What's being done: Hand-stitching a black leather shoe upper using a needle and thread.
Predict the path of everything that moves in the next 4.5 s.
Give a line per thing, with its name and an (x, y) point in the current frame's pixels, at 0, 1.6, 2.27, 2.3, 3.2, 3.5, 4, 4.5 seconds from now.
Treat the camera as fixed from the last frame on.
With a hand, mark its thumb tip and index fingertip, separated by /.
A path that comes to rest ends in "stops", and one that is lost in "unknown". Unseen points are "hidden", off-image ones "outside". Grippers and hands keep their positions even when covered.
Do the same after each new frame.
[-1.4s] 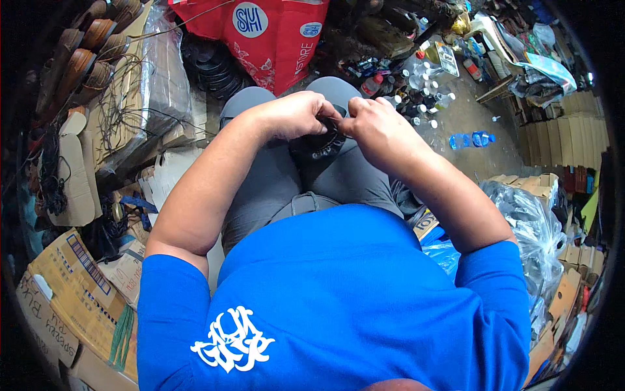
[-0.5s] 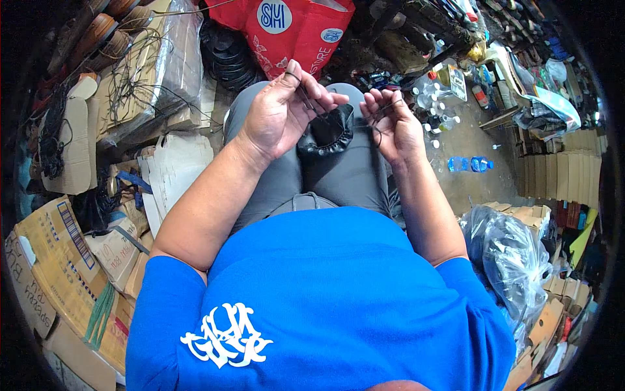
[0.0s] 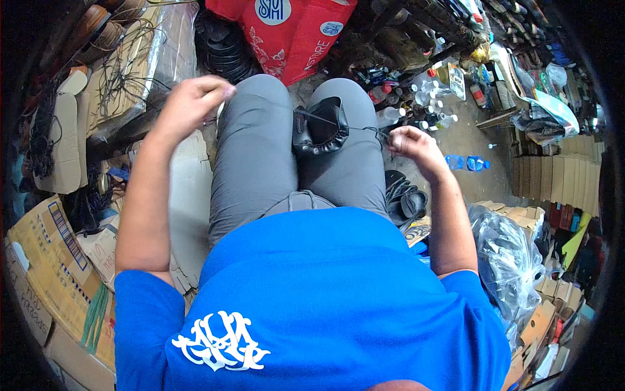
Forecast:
black leather shoe upper: (321, 127) (321, 148) (320, 146) (320, 146) (321, 147) (322, 147) (325, 139) (328, 139)
black stitching thread: (322, 119) (241, 99) (351, 148) (351, 148) (354, 148) (346, 144) (269, 101) (256, 100)
metal sewing needle: hidden (356, 154) (353, 144) (353, 143) (352, 137) (348, 142) (336, 138) (336, 141)
left hand: (229, 94)/(230, 97) (345, 137)/(343, 125) (336, 135)/(348, 129) (336, 135)/(348, 129) (338, 139)/(351, 130) (337, 139)/(347, 131) (297, 139)/(316, 133) (305, 141)/(324, 136)
right hand: (395, 139)/(390, 135) (360, 162)/(378, 174) (374, 156)/(364, 147) (374, 155)/(365, 147) (366, 144)/(355, 140) (358, 150)/(353, 142) (359, 164)/(348, 149) (373, 153)/(351, 143)

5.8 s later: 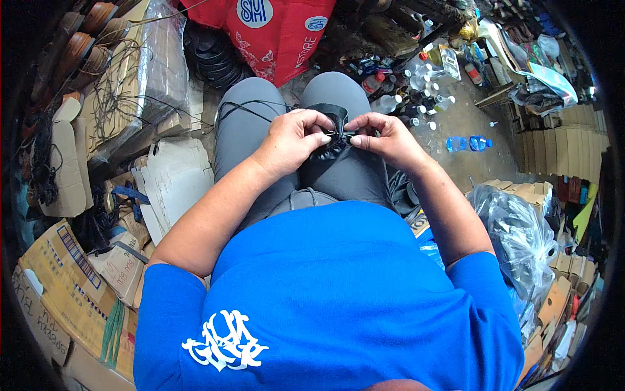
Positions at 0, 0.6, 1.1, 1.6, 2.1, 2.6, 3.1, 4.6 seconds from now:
black leather shoe upper: (330, 131) (325, 130) (331, 132) (324, 130) (321, 132) (321, 132) (321, 132) (318, 149)
black stitching thread: (252, 104) (250, 103) (252, 105) (250, 103) (282, 118) (282, 127) (347, 134) (352, 142)
metal sewing needle: (330, 133) (321, 132) (293, 123) (255, 113) (206, 103) (142, 138) hidden hidden
metal sewing needle: (349, 134) (352, 132) (365, 118) (379, 104) (395, 88) (427, 127) hidden hidden
left hand: (325, 138)/(329, 129) (310, 139)/(306, 136) (322, 131)/(324, 126) (312, 136)/(316, 130) (182, 106)/(186, 103) (127, 145)/(126, 139) (277, 130)/(285, 105) (330, 135)/(345, 127)
right hand: (351, 142)/(346, 130) (362, 135)/(369, 135) (389, 131)/(391, 129) (360, 132)/(356, 131) (416, 81)/(400, 80) (440, 138)/(435, 130) (396, 140)/(385, 127) (365, 139)/(354, 138)

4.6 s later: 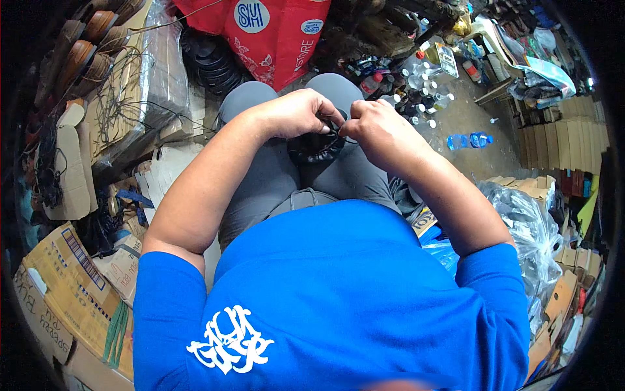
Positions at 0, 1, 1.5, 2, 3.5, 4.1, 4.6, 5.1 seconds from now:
black leather shoe upper: (316, 148) (318, 132) (318, 132) (318, 132) (316, 141) stops
black stitching thread: (350, 140) (323, 133) (368, 129) (272, 116) (272, 116) (353, 153) (354, 149) (353, 147)
metal sewing needle: hidden hidden hidden hidden hidden (355, 143) (346, 131) (346, 133)
left hand: (327, 134)/(342, 125) (294, 144)/(299, 124) (281, 79)/(300, 118) (184, 119)/(186, 98) (338, 124)/(337, 116) (345, 128)/(342, 124) (337, 127)/(342, 123) (334, 127)/(343, 124)
right hand: (363, 136)/(351, 136) (359, 124)/(354, 125) (399, 81)/(395, 108) (417, 142)/(416, 124) (472, 125)/(466, 120) (365, 151)/(380, 149) (369, 142)/(357, 132) (366, 145)/(355, 136)

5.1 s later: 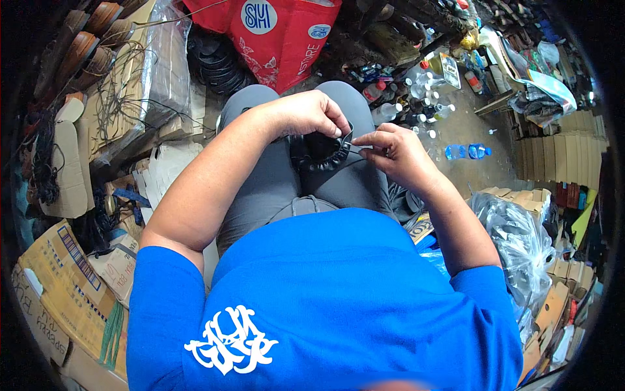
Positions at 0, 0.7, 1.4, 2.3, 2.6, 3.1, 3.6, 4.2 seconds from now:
black leather shoe upper: (322, 151) (324, 151) (325, 142) (328, 143) (330, 141) (321, 142) (309, 142) (319, 141)
black stitching thread: (355, 158) (358, 153) (318, 136) (267, 112) (285, 117) (274, 118) (262, 118) (259, 124)
metal sewing needle: (350, 144) (350, 142) (336, 140) (336, 138) hidden hidden hidden hidden
left hand: (337, 137)/(346, 133) (337, 144)/(349, 137) (290, 144)/(317, 128) (300, 152)/(309, 146) (280, 152)/(289, 146) (279, 154)/(286, 147) (283, 167)/(287, 161) (183, 127)/(183, 121)
right hand: (368, 156)/(358, 147) (366, 148)/(356, 142) (363, 159)/(350, 147) (366, 154)/(347, 141) (357, 148)/(339, 136) (357, 151)/(337, 139) (316, 132)/(321, 116) (337, 136)/(346, 129)

